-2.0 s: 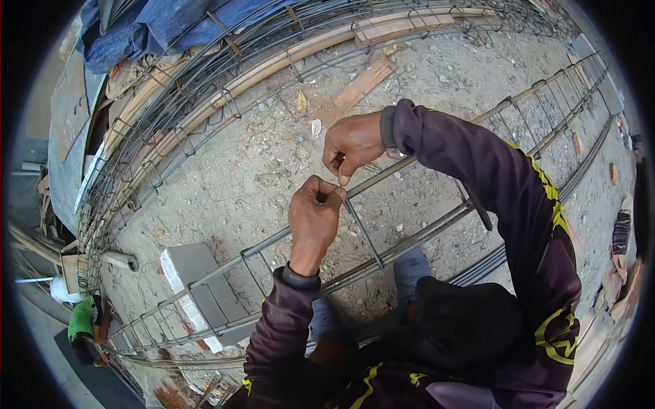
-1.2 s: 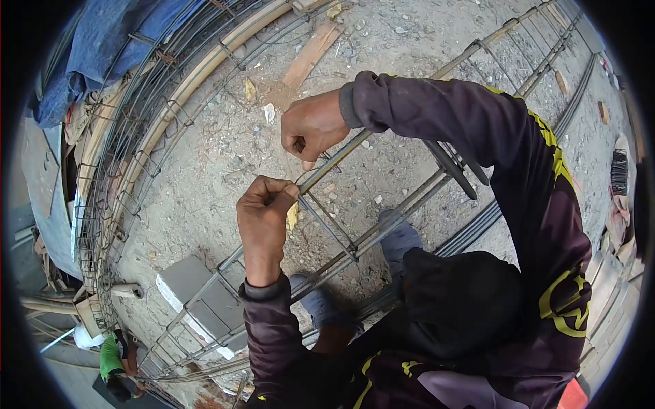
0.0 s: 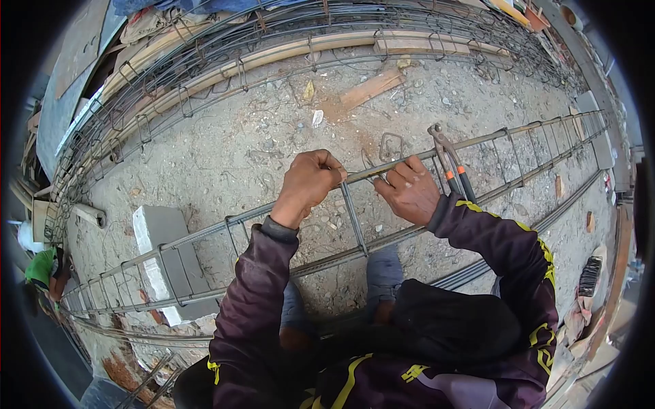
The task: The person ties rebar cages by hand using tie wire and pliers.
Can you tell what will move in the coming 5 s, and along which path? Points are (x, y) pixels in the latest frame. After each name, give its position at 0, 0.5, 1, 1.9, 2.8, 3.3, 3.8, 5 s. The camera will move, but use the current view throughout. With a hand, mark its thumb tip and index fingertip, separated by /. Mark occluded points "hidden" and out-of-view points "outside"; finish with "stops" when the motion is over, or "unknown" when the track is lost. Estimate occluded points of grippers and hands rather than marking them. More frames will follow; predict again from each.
pliers with black and orange handles: (450, 168) (450, 168) (450, 168) (450, 168) (450, 168) (450, 168) (450, 168) (372, 123)
small bunch of folded tie wires: (372, 169) (378, 170) hidden hidden hidden hidden (322, 128) hidden
left hand: (342, 174)/(339, 175) (342, 174)/(340, 174) (346, 174)/(343, 174) (343, 174)/(339, 175) (347, 188)/(334, 177) (342, 183)/(312, 156) (345, 182)/(317, 163) (342, 189)/(346, 184)
right hand: (391, 190)/(378, 179) (385, 200)/(384, 190) (380, 212)/(384, 200) (370, 203)/(356, 192) (360, 165)/(356, 158) (337, 158)/(328, 155) (337, 153)/(331, 146) (413, 99)/(358, 108)

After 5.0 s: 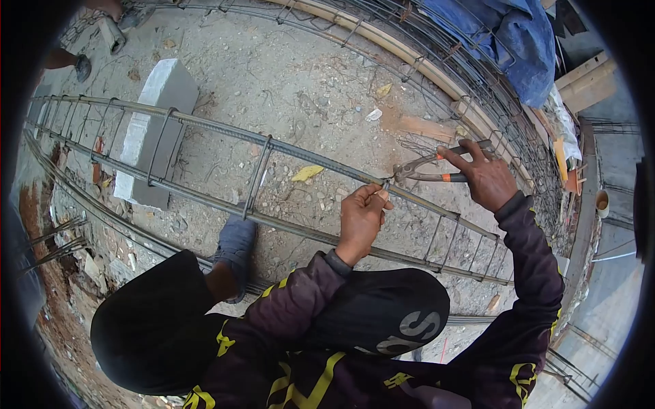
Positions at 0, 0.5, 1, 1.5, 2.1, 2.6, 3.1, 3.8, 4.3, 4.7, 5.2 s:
pliers with black and orange handles: (440, 166) (429, 151) (412, 138) (406, 144) (402, 151) (424, 163) (433, 193) (436, 169) (454, 166) stops
left hand: (385, 192)/(386, 189) (385, 193)/(386, 194) (384, 195)/(384, 193) (385, 197)/(380, 195) (382, 205)/(379, 202) (382, 196)/(378, 190) (381, 211)/(375, 178) (447, 184)/(438, 131) (442, 174)/(442, 145) (467, 174)/(456, 138) (462, 168)/(453, 138)
right hand: (476, 175)/(443, 149) (467, 141)/(424, 125) (421, 126)/(411, 121) (416, 133)/(407, 130) (407, 146)/(401, 142) (445, 170)/(444, 162) (441, 220)/(452, 212) (463, 181)/(477, 182) (479, 161)/(483, 153) (472, 183)/(474, 164) (471, 155)/(477, 137)

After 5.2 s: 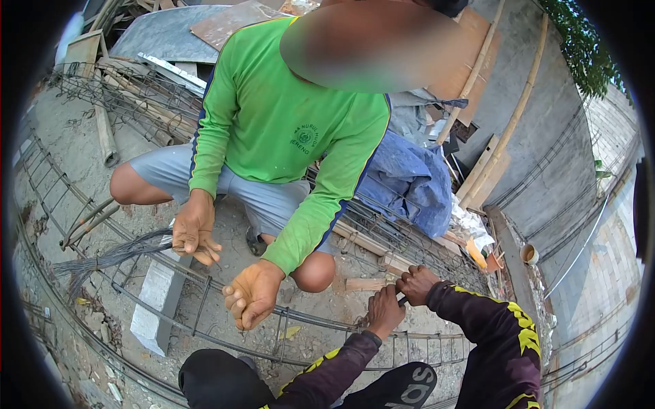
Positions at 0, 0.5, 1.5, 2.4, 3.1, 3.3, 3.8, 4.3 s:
pliers with black and orange handles: (397, 303) (393, 302) (397, 298) (393, 301) (395, 315) (395, 318) (396, 320) (390, 316)
left hand: (403, 302)/(394, 289) (411, 302)/(402, 298) (408, 305)/(399, 292) (408, 306)/(398, 291) (361, 312)/(364, 307) (367, 311)/(369, 307) (368, 307)/(374, 303) (369, 303)/(390, 281)
right hand: (406, 294)/(407, 284) (405, 304)/(411, 293) (406, 295)/(410, 288) (408, 296)/(410, 291) (420, 317)/(424, 314) (411, 327)/(420, 322) (421, 324)/(417, 313) (414, 322)/(414, 310)

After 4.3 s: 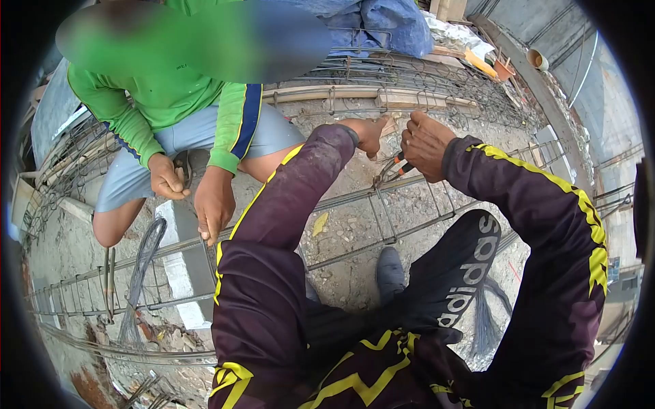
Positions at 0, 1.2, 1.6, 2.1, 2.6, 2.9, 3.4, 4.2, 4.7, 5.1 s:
pliers with black and orange handles: (398, 166) (410, 167) (425, 161) (451, 120) (507, 130) (513, 125) (516, 143) (534, 156) (526, 147) (525, 149)
small bunch of folded tie wires: hidden hidden hidden hidden (477, 84) (468, 73) (477, 98) (496, 144) (492, 141) (502, 132)
left hand: (370, 159)/(384, 122) (357, 168)/(373, 153) (380, 114)/(372, 104) (418, 41)/(434, 49) (487, 95)/(482, 91) (478, 80)/(472, 78) (490, 104)/(486, 103) (512, 144)/(506, 146) (504, 137)/(494, 134) (507, 134)/(497, 127)
right hand: (431, 162)/(424, 148) (439, 166)/(442, 156) (442, 176)/(442, 170) (463, 143)/(440, 147) (513, 151)/(491, 137) (518, 150)/(491, 113) (504, 138)/(498, 130) (520, 141)/(512, 139) (511, 132)/(503, 134) (520, 134)/(509, 123)

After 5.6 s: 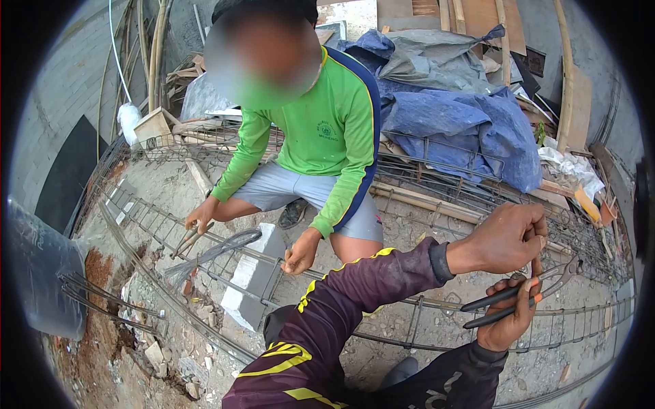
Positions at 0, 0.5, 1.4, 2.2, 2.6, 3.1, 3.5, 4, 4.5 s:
pliers with black and orange handles: (530, 290) (493, 292) (476, 304) (442, 286) (450, 298) (446, 339) (442, 323) stops
small bunch of folded tie wires: (527, 254) (492, 262) (395, 262) (329, 320) (326, 323) (322, 322) (317, 326) (321, 331) (339, 358)
left hand: (539, 241)/(536, 238) (500, 256)/(498, 246) (418, 231)/(411, 226) (332, 328)/(327, 326) (332, 327)/(329, 326) (328, 328)/(328, 327) (328, 329)/(327, 329) (343, 326)/(334, 327) (345, 337)/(338, 336)
right hand: (534, 279)/(535, 259) (499, 277)/(489, 262) (483, 297)/(469, 280) (441, 277)/(428, 268) (433, 293)/(440, 301) (428, 336)/(451, 342) (428, 326)/(448, 325) (392, 354)/(395, 345) (330, 379)/(359, 365)

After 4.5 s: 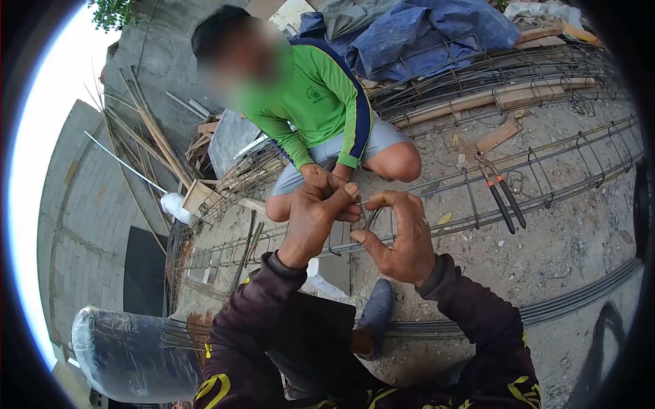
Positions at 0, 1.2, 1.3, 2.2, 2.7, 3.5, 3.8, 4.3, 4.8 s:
small bunch of folded tie wires: (365, 215) (351, 211) (359, 213) (405, 223) (368, 259) (372, 264) (373, 267) (375, 266) (384, 262)
single piece of tie wire: hidden hidden hidden (392, 212) (375, 217) (380, 221) (380, 224) (381, 223) (386, 220)
left hand: (353, 184)/(352, 191) (345, 174)/(344, 176) (350, 175)/(351, 177) (389, 198)/(389, 201) (375, 201)/(379, 206) (381, 204)/(383, 210) (380, 209)/(381, 213) (378, 209)/(380, 213) (380, 215)/(377, 214)
right hand: (360, 235)/(375, 202) (350, 224)/(347, 217) (354, 227)/(353, 225) (396, 222)/(387, 220) (378, 232)/(366, 229) (383, 238)/(367, 225) (383, 243)/(367, 228) (387, 238)/(371, 221) (387, 235)/(381, 218)

